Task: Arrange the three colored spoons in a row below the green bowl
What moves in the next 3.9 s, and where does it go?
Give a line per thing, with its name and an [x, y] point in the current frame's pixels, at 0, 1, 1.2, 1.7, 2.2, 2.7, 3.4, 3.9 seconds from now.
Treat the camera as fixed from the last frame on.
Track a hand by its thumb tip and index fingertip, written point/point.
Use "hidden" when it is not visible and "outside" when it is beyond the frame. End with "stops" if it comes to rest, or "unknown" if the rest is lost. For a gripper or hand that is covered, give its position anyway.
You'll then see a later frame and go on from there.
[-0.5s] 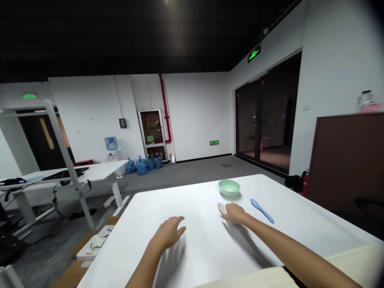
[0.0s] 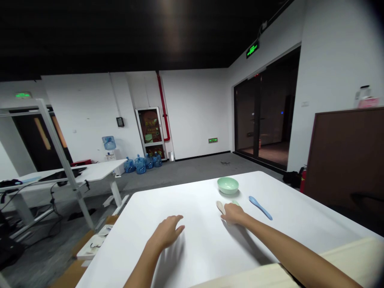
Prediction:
beige spoon: [223, 210] [223, 210] [223, 210] [223, 210] [223, 210] [219, 187] [227, 187] [233, 187]
right hand: [223, 217]/[226, 213] [225, 217]/[227, 214] [225, 217]/[227, 213] [226, 217]/[227, 214] [226, 217]/[227, 215] [223, 191]/[227, 194] [230, 188]/[232, 185] [232, 183]/[236, 185]

